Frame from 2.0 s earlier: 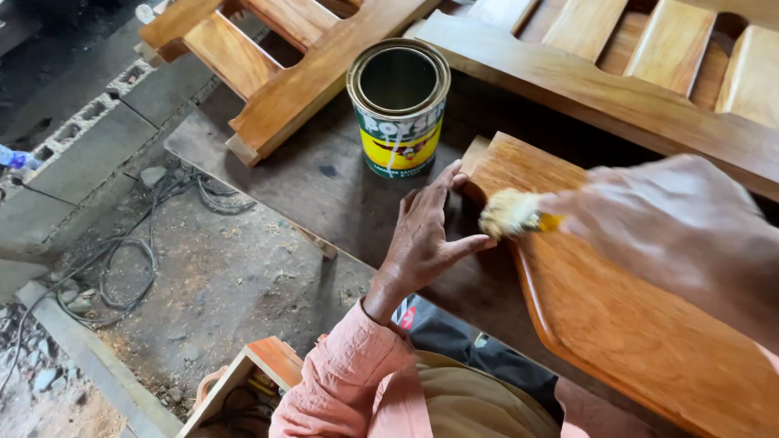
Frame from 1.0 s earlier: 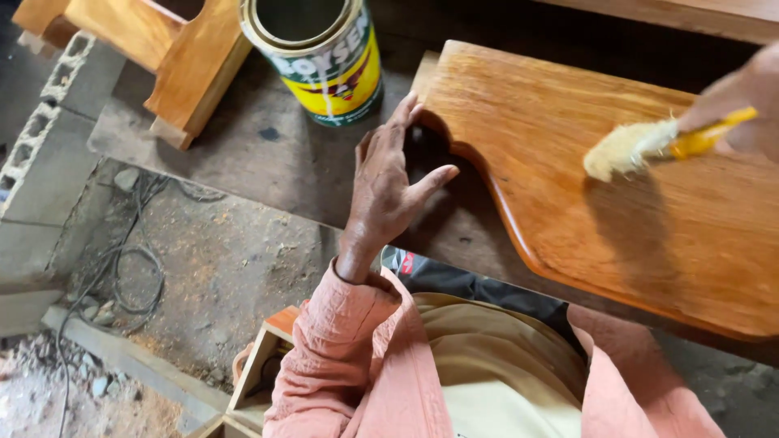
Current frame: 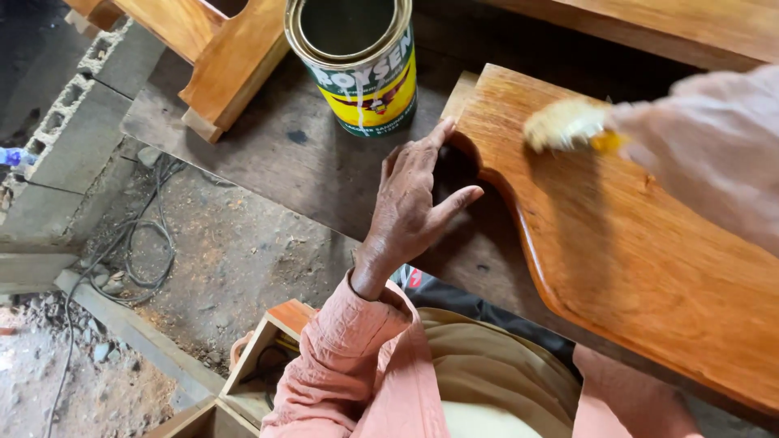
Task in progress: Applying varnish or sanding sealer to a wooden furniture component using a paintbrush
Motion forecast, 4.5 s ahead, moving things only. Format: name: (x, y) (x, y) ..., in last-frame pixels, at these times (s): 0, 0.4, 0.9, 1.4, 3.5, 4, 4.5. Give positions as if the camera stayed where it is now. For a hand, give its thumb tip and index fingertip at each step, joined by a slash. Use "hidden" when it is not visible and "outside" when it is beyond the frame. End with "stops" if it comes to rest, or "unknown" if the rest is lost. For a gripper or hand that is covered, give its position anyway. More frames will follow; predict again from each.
paintbrush with yellow and black handle: (605, 134) (544, 84) (602, 126) (658, 168) hidden hidden (657, 150)
right hand: (639, 153)/(620, 141) (587, 94)/(570, 101) unknown

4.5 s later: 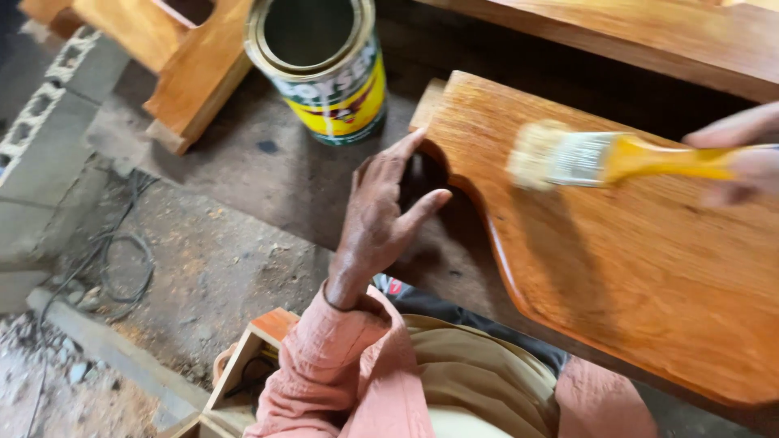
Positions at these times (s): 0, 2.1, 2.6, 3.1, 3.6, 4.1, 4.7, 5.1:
paintbrush with yellow and black handle: (621, 159) outside outside outside outside outside outside outside
left hand: (445, 193)/(421, 133) (443, 194)/(432, 142) (437, 189)/(427, 138) (435, 194)/(425, 140) (442, 193)/(429, 141) (434, 197)/(422, 148) (437, 197)/(425, 149) unknown
right hand: (734, 163)/(695, 141) outside outside outside outside outside outside outside

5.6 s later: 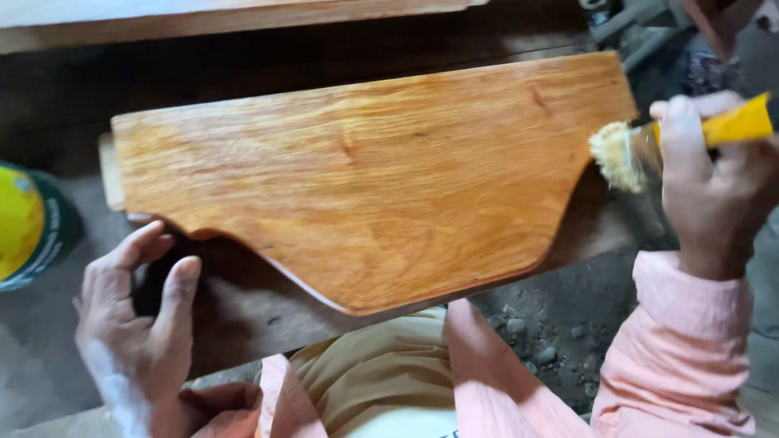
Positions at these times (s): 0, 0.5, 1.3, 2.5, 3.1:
paintbrush with yellow and black handle: (676, 141) (626, 184) (538, 153) (534, 111) (583, 127)
left hand: (188, 260)/(155, 228) (196, 264)/(164, 232) (200, 271)/(171, 237) (290, 291)/(279, 262) (303, 292)/(292, 263)
right hand: (678, 101)/(660, 125) (636, 140)/(611, 152) (541, 104)/(524, 121) (524, 75)/(501, 98) (565, 93)/(541, 115)

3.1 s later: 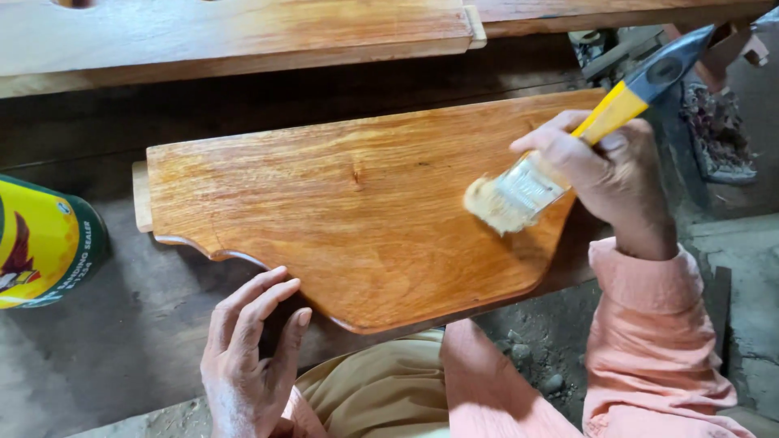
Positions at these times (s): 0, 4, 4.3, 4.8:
paintbrush with yellow and black handle: (564, 158) (574, 182) (692, 82) (502, 136)
right hand: (546, 128)/(525, 147) (563, 151)/(546, 167) (696, 58)/(673, 64) (494, 102)/(478, 119)

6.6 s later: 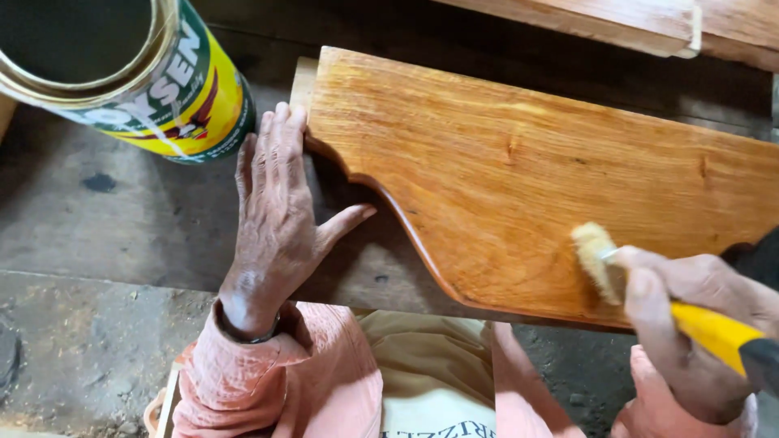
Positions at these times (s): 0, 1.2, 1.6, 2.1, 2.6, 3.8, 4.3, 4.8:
paintbrush with yellow and black handle: (663, 307) outside (294, 78) (402, 41) (301, 4) (345, 111) (402, 135) (332, 95)
left hand: (373, 210)/(299, 119) (369, 199)/(299, 121) (365, 196)/(295, 128) (362, 194)/(299, 120) (356, 192)/(298, 118) (349, 188)/(296, 117) (350, 191)/(275, 111) (350, 192)/(264, 110)
right hand: (650, 269)/(633, 252) outside/(405, 1) (238, 83)/(259, 81) (358, 39)/(409, 67) outside/(302, 22) (304, 121)/(359, 125) (367, 149)/(443, 149) (293, 103)/(321, 103)

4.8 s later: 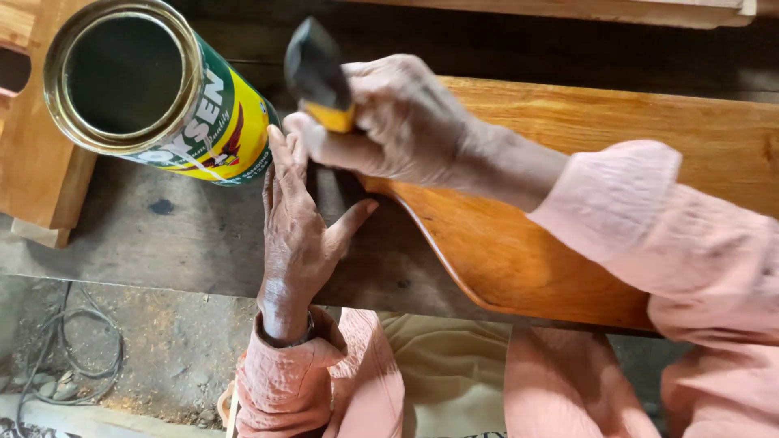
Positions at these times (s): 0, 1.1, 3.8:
paintbrush with yellow and black handle: (335, 122) (579, 171) hidden
left hand: (372, 203)/(288, 135) (378, 195)/(320, 129) (551, 332)/(572, 263)
right hand: (299, 134)/(326, 130) (539, 190)/(574, 190) unknown

